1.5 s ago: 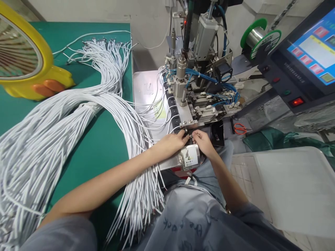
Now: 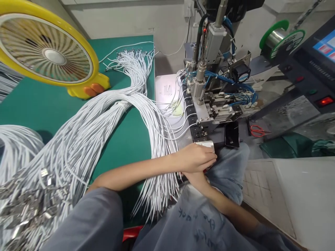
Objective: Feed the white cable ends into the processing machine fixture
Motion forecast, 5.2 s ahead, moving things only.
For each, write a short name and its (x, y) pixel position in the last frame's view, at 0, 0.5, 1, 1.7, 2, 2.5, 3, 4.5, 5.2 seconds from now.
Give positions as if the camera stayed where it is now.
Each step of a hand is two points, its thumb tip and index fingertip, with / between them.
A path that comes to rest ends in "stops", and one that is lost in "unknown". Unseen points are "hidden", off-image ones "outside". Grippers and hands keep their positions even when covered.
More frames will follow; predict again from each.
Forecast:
white cable: hidden (179, 179) (213, 138) (216, 132) (215, 131) (212, 131) (209, 128) (196, 122) (196, 122)
white cable: hidden hidden hidden (180, 163) (180, 163) (180, 163) (180, 163) (180, 163) (212, 141)
left hand: (216, 160)/(211, 161) (215, 163)/(212, 163) (208, 140)/(210, 141) (205, 136)/(205, 138) (205, 135)/(206, 138) (205, 136)/(205, 139) (196, 134)/(196, 135) (185, 132)/(186, 134) (209, 141)/(212, 139)

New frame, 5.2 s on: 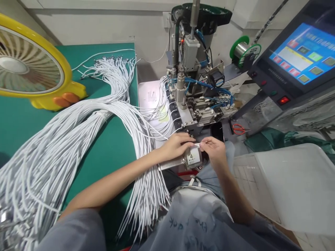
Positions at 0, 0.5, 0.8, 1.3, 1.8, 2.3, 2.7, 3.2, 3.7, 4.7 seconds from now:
white cable: (197, 144) (196, 140) (195, 141) (194, 140) (193, 139) (192, 134) (192, 134) (191, 134) (190, 134) (175, 129)
left hand: (195, 144)/(197, 142) (191, 143)/(194, 142) (194, 145)/(194, 144) (192, 142)/(195, 143) (185, 139)/(192, 140) (185, 139)/(185, 139) (184, 140)/(189, 136) (181, 141)/(188, 135) (183, 141)/(188, 137) (177, 140)/(178, 143)
right hand: (201, 143)/(201, 143) (198, 140)/(195, 143) (198, 139)/(195, 142) (196, 139)/(193, 141) (197, 139)/(195, 143) (197, 135)/(194, 135) (194, 134)/(193, 136) (194, 134)/(193, 137) (193, 133)/(194, 138) (169, 180)/(169, 184)

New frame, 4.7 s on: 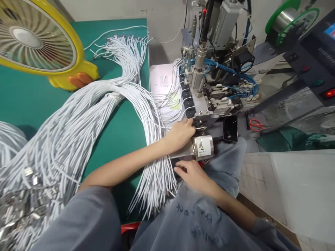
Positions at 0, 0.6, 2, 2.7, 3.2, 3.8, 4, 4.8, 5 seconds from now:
white cable: (172, 167) (198, 151) (208, 134) (207, 133) (203, 126) (202, 126) (201, 126) (192, 122) (190, 119)
left hand: (187, 130)/(187, 132) (206, 135)/(203, 134) (207, 136)/(205, 138) (205, 135)/(203, 138) (196, 129)/(198, 128) (191, 130)/(202, 126) (192, 131)/(201, 126) (184, 127)/(187, 126) (183, 124)/(187, 121)
right hand: (176, 168)/(176, 172) (200, 152)/(196, 154) (211, 134)/(210, 141) (210, 131)/(207, 138) (209, 125)/(205, 126) (205, 125)/(204, 128) (205, 124)/(204, 128) (214, 133)/(210, 138) (181, 163)/(182, 168)

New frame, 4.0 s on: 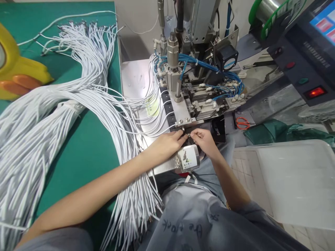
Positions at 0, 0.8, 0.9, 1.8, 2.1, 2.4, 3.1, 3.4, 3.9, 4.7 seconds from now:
white cable: (187, 135) (176, 131) (174, 127) (167, 116) stops
white cable: (154, 178) (154, 178) (154, 178) (196, 156) (190, 149) (192, 148) (190, 145) (190, 146) (187, 135) (188, 135)
left hand: (176, 142)/(187, 134) (166, 139)/(170, 135) (165, 136)/(170, 130) (187, 160)/(193, 154) (188, 152)/(194, 152) (188, 152)/(194, 151) (180, 144)/(189, 145) (189, 150)/(190, 149) (175, 140)/(183, 134) (175, 140)/(186, 133)
right hand: (190, 133)/(191, 136) (199, 145)/(196, 150) (164, 183)/(167, 187) (196, 156)/(194, 153) (193, 148)/(191, 151) (196, 147)/(191, 146) (193, 145)/(191, 148) (193, 142)/(189, 144) (191, 133)/(189, 134) (189, 134)/(190, 137)

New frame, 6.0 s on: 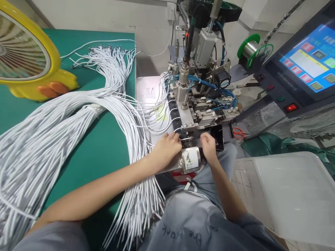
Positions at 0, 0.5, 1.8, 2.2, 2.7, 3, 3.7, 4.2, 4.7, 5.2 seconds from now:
white cable: (184, 139) (172, 123) (175, 134) (169, 140) stops
white cable: hidden (157, 181) (166, 171) (158, 183) (150, 187) (147, 190) (147, 150) (159, 150) (167, 169) (170, 174)
white cable: hidden hidden hidden hidden hidden hidden hidden (157, 156) (163, 173) (170, 176)
left hand: (174, 144)/(175, 144) (173, 136)/(175, 132) (173, 135)/(169, 141) (146, 178)/(128, 158) (146, 181)/(134, 156) (141, 184)/(130, 155) (141, 172)/(140, 160) (144, 169)/(154, 158) (153, 206)/(152, 204) (160, 172)/(162, 164)
right hand: (201, 135)/(201, 140) (159, 185)/(158, 190) (187, 175)/(183, 176) (162, 187)/(162, 194) (154, 193)/(151, 198) (154, 194)/(152, 198) (147, 150)/(148, 137) (160, 157)/(158, 155) (177, 187)/(178, 198) (167, 155)/(162, 151)

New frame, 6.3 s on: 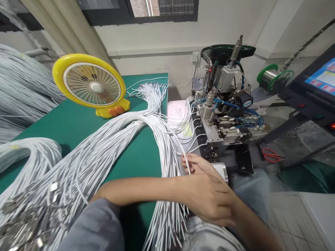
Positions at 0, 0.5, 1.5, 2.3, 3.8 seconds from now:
white cable: (186, 160) (218, 166) (225, 158) (223, 153) (215, 151)
left hand: (240, 236)/(220, 208) (225, 173)/(226, 162) (222, 159)/(225, 164) (215, 152)/(220, 157) (204, 155)/(211, 154)
right hand: (184, 155)/(185, 158) (210, 174)/(208, 181) (229, 158)/(223, 159) (227, 153)/(225, 161) (219, 150)/(217, 152)

